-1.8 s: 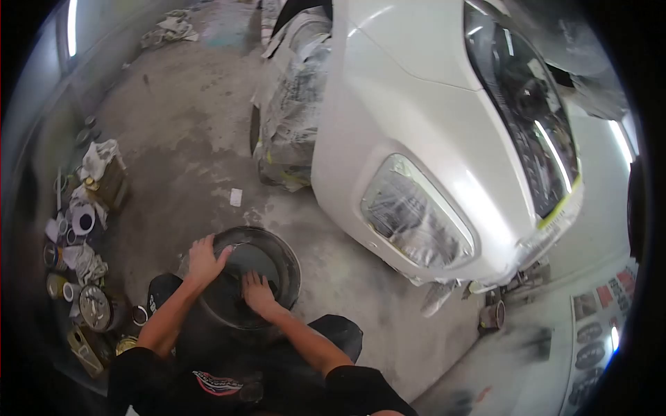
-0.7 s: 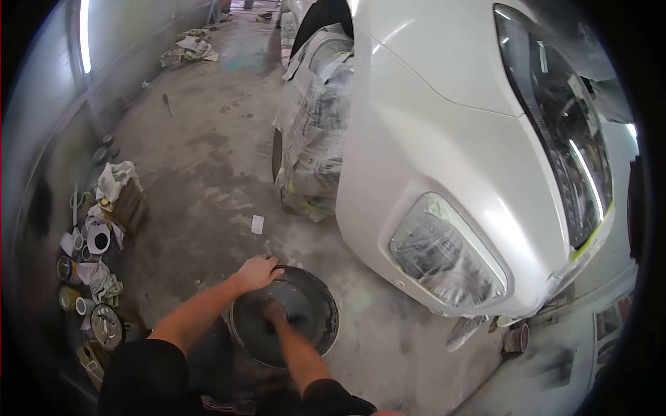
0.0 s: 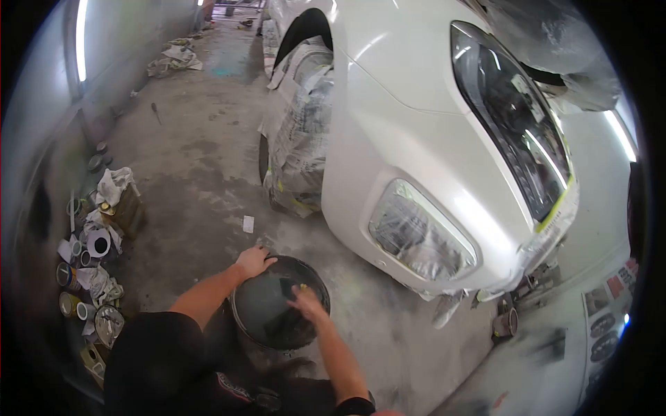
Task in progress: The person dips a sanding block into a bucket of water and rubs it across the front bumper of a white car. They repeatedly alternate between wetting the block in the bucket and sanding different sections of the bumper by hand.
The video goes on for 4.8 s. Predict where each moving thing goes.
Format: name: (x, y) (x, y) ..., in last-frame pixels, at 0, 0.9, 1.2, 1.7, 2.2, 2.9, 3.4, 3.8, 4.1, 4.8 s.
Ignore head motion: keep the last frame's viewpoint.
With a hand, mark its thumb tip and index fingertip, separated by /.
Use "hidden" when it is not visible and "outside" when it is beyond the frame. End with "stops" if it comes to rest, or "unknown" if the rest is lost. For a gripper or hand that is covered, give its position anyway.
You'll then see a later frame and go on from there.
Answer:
dark grey sandpaper-wrapped sanding block: (290, 290) (388, 157) (494, 247) (487, 232) (501, 267) (461, 220) (451, 221) (425, 191) (469, 223) (486, 265)
right hand: (294, 286)/(293, 285) (376, 183)/(385, 143) (474, 247)/(502, 238) (472, 233)/(495, 231) (492, 264)/(508, 269) (440, 242)/(468, 217) (436, 245)/(461, 215) (401, 217)/(429, 184) (441, 226)/(475, 221) (477, 265)/(498, 269)

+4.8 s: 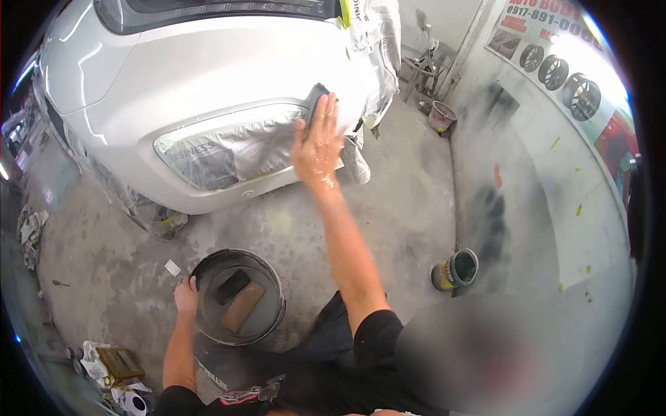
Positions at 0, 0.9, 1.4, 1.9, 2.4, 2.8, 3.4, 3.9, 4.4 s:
dark grey sandpaper-wrapped sanding block: (317, 103) (285, 99) (162, 131) (142, 149) (279, 87) (310, 71) (293, 78) (319, 64) (291, 79)
right hand: (307, 113)/(336, 93) (262, 127)/(285, 91) (172, 173)/(163, 122) (168, 177)/(134, 145) (267, 106)/(281, 70) (294, 82)/(324, 66) (288, 87)/(317, 66) (302, 73)/(332, 59) (277, 105)/(287, 71)

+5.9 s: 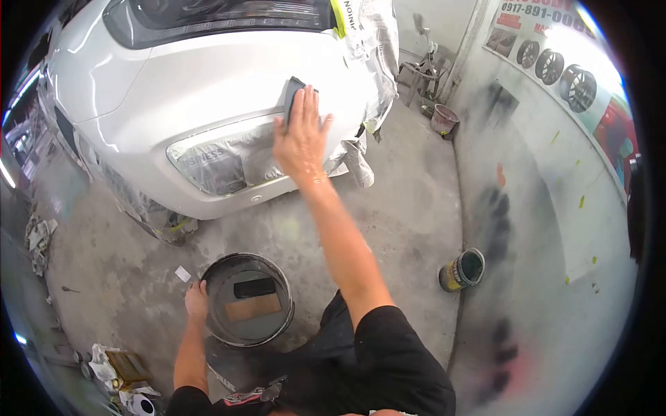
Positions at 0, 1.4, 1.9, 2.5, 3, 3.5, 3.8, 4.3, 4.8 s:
dark grey sandpaper-wrapped sanding block: (297, 100) (344, 86) (341, 90) (210, 116) (262, 94) (306, 110) (221, 112) (128, 186) (203, 240)
left hand: (203, 280)/(200, 284) (203, 280)/(199, 283) (203, 281)/(199, 282) (203, 281)/(200, 283) (202, 281)/(198, 283) (203, 282)/(200, 284) (202, 282)/(198, 284) (87, 219)/(86, 175) (117, 278)/(147, 241)
right hand: (280, 118)/(305, 92) (331, 93)/(350, 82) (332, 103)/(344, 81) (206, 139)/(212, 99) (256, 120)/(270, 86) (303, 133)/(302, 103) (226, 140)/(218, 106) (150, 211)/(146, 170) (212, 228)/(194, 230)

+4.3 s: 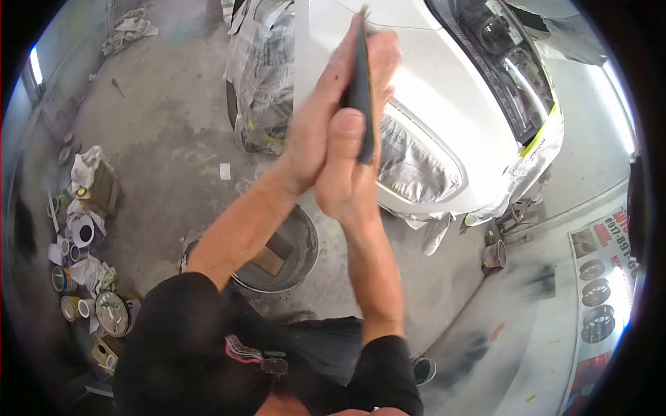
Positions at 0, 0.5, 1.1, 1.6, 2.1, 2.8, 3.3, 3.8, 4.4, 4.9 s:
dark grey sandpaper-wrapped sanding block: (361, 94) (331, 184) (253, 235) (273, 240) hidden hidden hidden (451, 171) (432, 132) (478, 179)
left hand: (333, 73)/(356, 43) (214, 129)/(268, 130) (237, 203)/(227, 202) (240, 206)/(224, 203) (236, 217)/(224, 214) (251, 198)/(240, 186) (249, 200)/(244, 192) (264, 196)/(256, 196) stops
right hand: (366, 135)/(384, 103) (351, 185)/(330, 170) (252, 241)/(247, 222) (260, 253)/(260, 245) (245, 254)/(247, 247) (253, 266)/(256, 263) (268, 239)/(265, 242) (447, 166)/(470, 166) (403, 122)/(437, 122) (472, 167)/(486, 178)

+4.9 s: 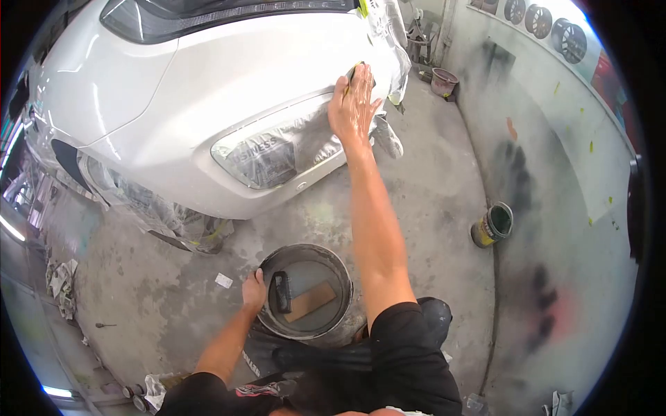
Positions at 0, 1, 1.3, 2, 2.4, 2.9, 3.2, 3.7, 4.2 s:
dark grey sandpaper-wrapped sanding block: (357, 79) (374, 74) (376, 77) (387, 72) (369, 76) (361, 89) (359, 74) (370, 77) (376, 58)
right hand: (340, 80)/(361, 69) (365, 77)/(380, 70) (365, 80)/(382, 72) (375, 71)/(390, 65) (350, 87)/(371, 70) (350, 99)/(368, 80) (341, 91)/(361, 70) (357, 89)/(375, 74) (374, 65)/(380, 54)

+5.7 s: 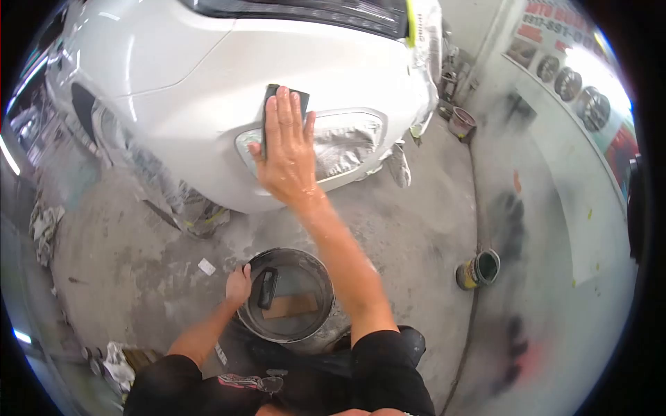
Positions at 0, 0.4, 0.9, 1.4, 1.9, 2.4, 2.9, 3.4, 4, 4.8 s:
dark grey sandpaper-wrapped sanding block: (285, 110) (237, 132) (277, 112) (345, 109) (341, 106) (376, 108) (364, 96) (290, 99) (217, 131) (324, 94)
right hand: (260, 139)/(279, 96) (224, 168)/(233, 118) (263, 151)/(269, 110) (334, 133)/(341, 100) (328, 118)/(342, 97) (366, 109)/(382, 94) (338, 104)/(365, 85) (268, 130)/(279, 92) (213, 161)/(208, 120) (299, 109)/(329, 82)

